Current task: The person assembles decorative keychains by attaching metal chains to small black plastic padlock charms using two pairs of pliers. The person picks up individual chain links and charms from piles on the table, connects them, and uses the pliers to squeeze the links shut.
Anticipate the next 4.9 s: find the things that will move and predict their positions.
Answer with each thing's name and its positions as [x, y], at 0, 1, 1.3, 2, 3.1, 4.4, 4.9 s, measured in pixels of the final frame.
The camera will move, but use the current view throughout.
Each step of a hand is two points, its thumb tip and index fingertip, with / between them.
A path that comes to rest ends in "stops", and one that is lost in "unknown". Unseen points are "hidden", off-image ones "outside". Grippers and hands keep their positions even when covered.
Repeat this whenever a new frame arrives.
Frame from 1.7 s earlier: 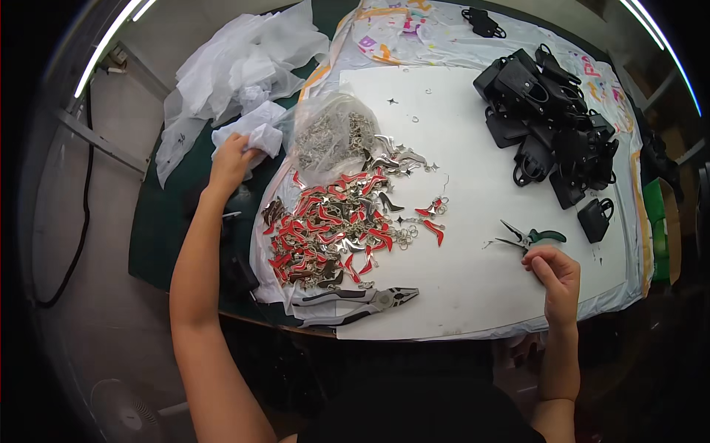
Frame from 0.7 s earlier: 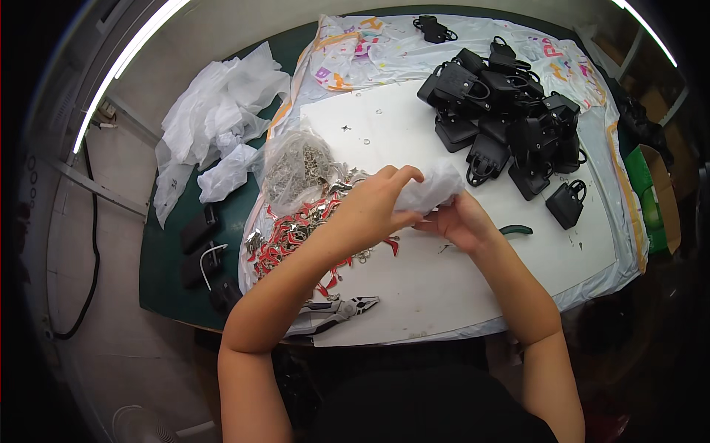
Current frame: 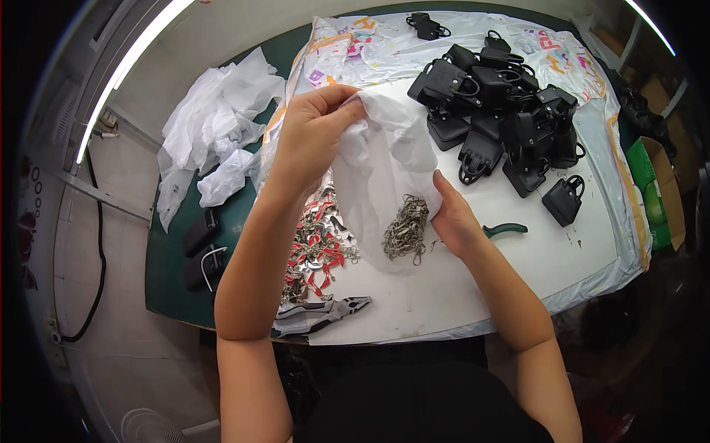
translucent white plastic bag: [385, 172] [432, 144] [451, 190] [442, 199] [204, 169] stops
left hand: [363, 103]/[371, 98] [421, 167]/[410, 140] [441, 189]/[444, 184] [447, 209]/[449, 191] [343, 246]/[339, 233] [237, 193]/[225, 188] [290, 222]/[278, 186]
right hand: [437, 169]/[413, 166] [424, 198]/[422, 180] [434, 201]/[438, 165] [456, 187]/[433, 170] [436, 208]/[434, 207] [426, 212]/[425, 211] [482, 178]/[486, 167]

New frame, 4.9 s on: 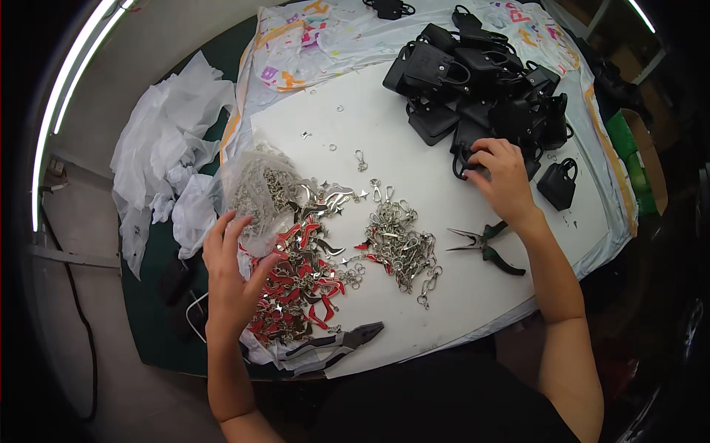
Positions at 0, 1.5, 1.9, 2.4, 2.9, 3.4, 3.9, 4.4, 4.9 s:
black mini handbag charm: [472, 142] [407, 343] [407, 343] [407, 343] [407, 343] [407, 343] [407, 343] [407, 343] [365, 318]
silver keychain clasp: [361, 161] [361, 161] [361, 161] [363, 158] [368, 192] [382, 219] [372, 246] [410, 221] [409, 264]
left hand: [270, 259]/[247, 221] [337, 288]/[331, 273] [352, 180]/[347, 170] [361, 169]/[354, 154] [368, 203]/[367, 193] [381, 226]/[376, 210] [359, 261]/[351, 244] [374, 290]/[379, 265] [353, 323]/[350, 276]
right hand: [473, 171]/[476, 159] [373, 267]/[368, 260] [373, 273]/[369, 267] [386, 251]/[377, 246] [396, 238]/[390, 228] [393, 242]/[390, 231] [403, 238]/[399, 226] [415, 223]/[412, 217] [418, 264]/[419, 259]

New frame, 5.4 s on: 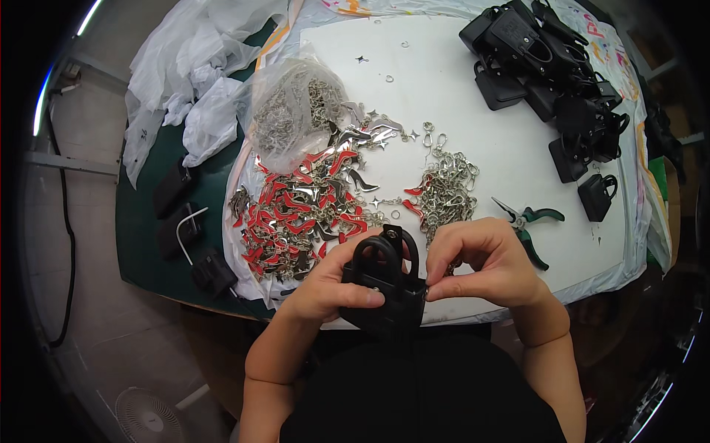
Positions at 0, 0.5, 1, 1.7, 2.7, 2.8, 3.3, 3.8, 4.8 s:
black mini handbag charm: [385, 297] [392, 293] [404, 289] [405, 299] [412, 288] [413, 289] [406, 292] [390, 296] [397, 289]
gray and black pliers: hidden hidden [351, 300] [318, 302] [364, 303] [359, 302] [348, 301] [338, 306] [339, 310]
green needle-nose pliers: [521, 221] [521, 221] [521, 221] [521, 221] [521, 221] [521, 221] [534, 224] [468, 305] [478, 301]
silver keychain clasp: hidden hidden hidden hidden [431, 294] [432, 287] [422, 294] [420, 294] [418, 287]
left hand: [373, 298]/[397, 240] [399, 312]/[411, 266] [374, 324]/[356, 282] [311, 328]/[290, 311] [323, 322]/[307, 308] [316, 318]/[298, 310] [306, 313]/[304, 273] [298, 314]/[292, 279] [297, 322]/[289, 280]
right hand: [428, 296]/[433, 284] [427, 286]/[426, 269] [419, 289]/[430, 280] [419, 310]/[429, 301] [429, 308]/[440, 286] [477, 274]/[496, 231] [532, 251]/[539, 215] [503, 325]/[477, 270] [492, 317]/[486, 265]

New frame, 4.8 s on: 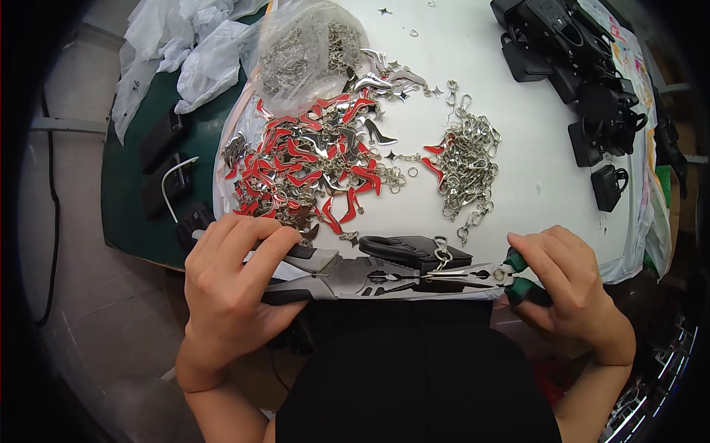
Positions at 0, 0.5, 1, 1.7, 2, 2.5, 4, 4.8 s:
black mini handbag charm: [413, 256] [418, 266] [405, 268] [424, 258] [421, 255] [421, 255] [421, 255] [438, 228]
gray and black pliers: [345, 277] [353, 290] [363, 288] [383, 284] stops
green needle-nose pliers: [503, 275] [511, 263] [558, 188] stops
red high-heel shoe charm: [434, 168] [434, 168] [434, 168] [434, 168] [434, 168] [436, 171] [432, 153] hidden
left hand: [295, 291]/[291, 239] [359, 305]/[347, 269] [391, 286]/[397, 255] [411, 284]/[426, 234] [376, 155]/[376, 130] [425, 177]/[425, 159] [413, 183]/[410, 179] [425, 275]/[426, 252]
right hand: [510, 294]/[515, 235] [509, 296]/[507, 238] [550, 208]/[569, 173] [418, 177]/[419, 170] [472, 158]/[466, 149] [474, 160]/[474, 152] [463, 195]/[471, 188] [453, 262]/[456, 251]

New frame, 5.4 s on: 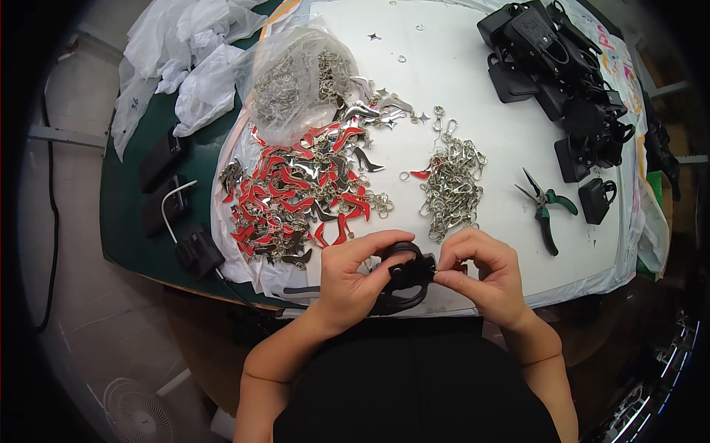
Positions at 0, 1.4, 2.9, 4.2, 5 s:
black mini handbag charm: [407, 272] [419, 283] [424, 264] [425, 268] [400, 265]
gray and black pliers: [305, 297] [305, 297] [363, 303] [371, 297] [336, 298]
green needle-nose pliers: [543, 202] [543, 202] [543, 202] [543, 202] [496, 298]
left hand: [402, 254]/[405, 234] [423, 277]/[421, 249] [342, 325]/[335, 306] [326, 319]/[321, 297] [303, 310]/[300, 270]
right hand: [435, 278]/[439, 271] [427, 269]/[430, 259] [443, 287]/[454, 281] [448, 314]/[456, 284] [502, 316]/[513, 260]

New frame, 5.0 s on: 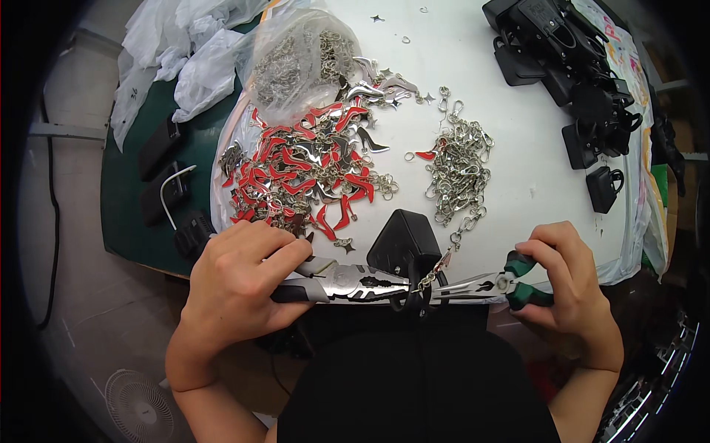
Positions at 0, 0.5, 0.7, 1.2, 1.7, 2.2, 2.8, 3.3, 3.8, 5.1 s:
black mini handbag charm: [406, 249] [398, 236] [398, 234] [407, 254] [408, 256] [411, 265] [406, 247] [396, 227] [400, 233] [426, 274]
gray and black pliers: [339, 282] [337, 274] [338, 274] [345, 288] [342, 290] [347, 294] [348, 282] [346, 267] [348, 274] hidden
green needle-nose pliers: [505, 285] [492, 281] [492, 278] [501, 289] [507, 291] [501, 296] [502, 283] [494, 274] [500, 276] [545, 189]
red high-heel shoe charm: [442, 262] [435, 260] [436, 261] [442, 283] [447, 284] [447, 290] [444, 266] [436, 247] [442, 252] [456, 284]
left hand: [304, 296]/[301, 253] [306, 288]/[299, 250] [305, 289]/[301, 245] [297, 304]/[295, 261] [291, 299]/[269, 282] [289, 299]/[269, 286] [294, 295]/[287, 281] [293, 288]/[285, 272] [294, 292]/[287, 275] [403, 272]/[407, 251]
right hand: [511, 305]/[524, 245] [495, 309]/[513, 251] [493, 302]/[514, 247] [506, 306]/[524, 247] [509, 309]/[529, 247] [508, 313]/[526, 251] [517, 304]/[531, 242] [495, 307]/[511, 257] [505, 302]/[521, 251] [543, 209]/[560, 180]

